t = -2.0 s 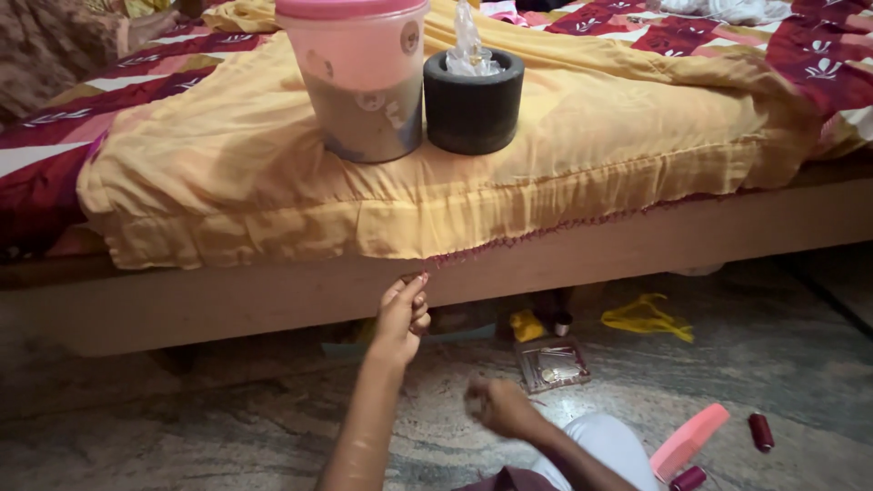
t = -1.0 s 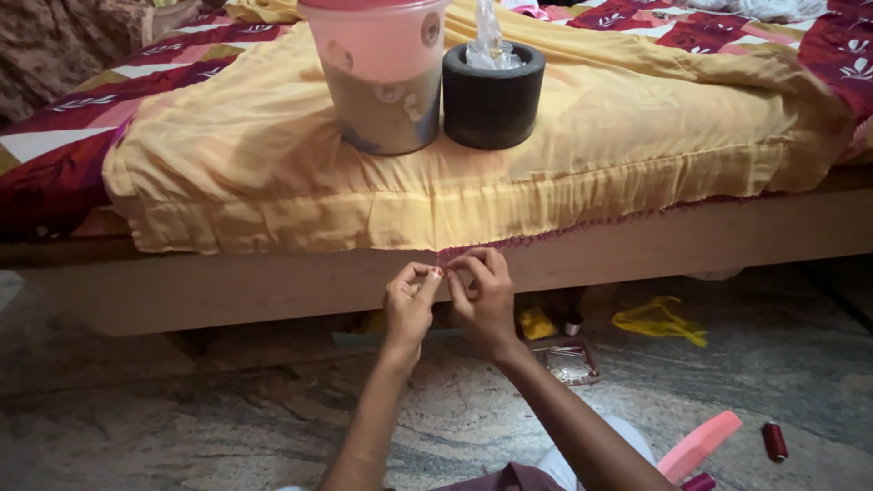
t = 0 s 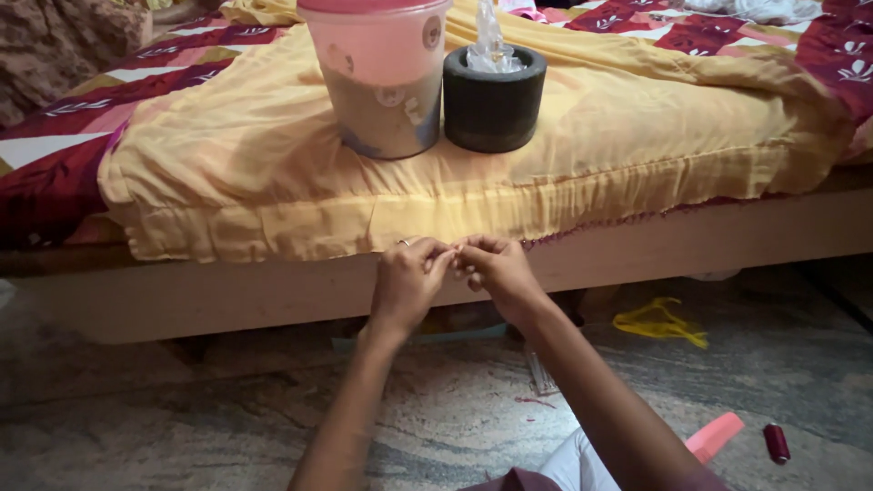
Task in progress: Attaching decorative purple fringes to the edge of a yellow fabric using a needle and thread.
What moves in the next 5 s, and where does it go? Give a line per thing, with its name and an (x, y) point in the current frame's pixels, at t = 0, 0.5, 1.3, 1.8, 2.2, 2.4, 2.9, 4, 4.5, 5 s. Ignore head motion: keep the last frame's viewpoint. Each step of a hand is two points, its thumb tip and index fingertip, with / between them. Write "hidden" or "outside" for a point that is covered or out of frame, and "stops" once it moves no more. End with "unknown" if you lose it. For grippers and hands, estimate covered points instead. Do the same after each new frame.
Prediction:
left hand: (449, 253)/(448, 251) (451, 253)/(446, 250) (453, 248)/(455, 249) (440, 257)/(435, 254) (429, 269)/(425, 275) (429, 269)/(425, 274) (433, 247)/(437, 269) (432, 252)/(431, 249) stops
right hand: (460, 247)/(455, 253) (465, 239)/(455, 244) (466, 239)/(473, 225) (462, 259)/(460, 255) (461, 267)/(455, 270) (463, 265)/(455, 270) (457, 277)/(451, 263) (448, 255)/(448, 250) (438, 258)/(441, 250) (456, 269)/(457, 263)

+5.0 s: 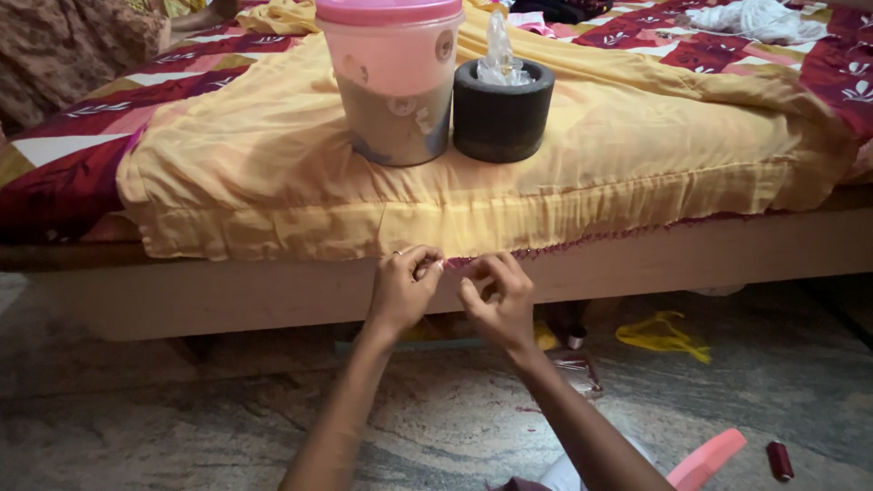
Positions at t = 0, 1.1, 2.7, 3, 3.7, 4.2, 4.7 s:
black-handled metal scissors: hidden hidden hidden hidden (565, 365) (534, 319) (531, 312)
left hand: (442, 262)/(440, 257) (418, 280)/(413, 284) (437, 261)/(441, 262) (437, 260)/(439, 261) (442, 270)/(447, 269) (437, 274)/(440, 273) (439, 277)/(441, 276)

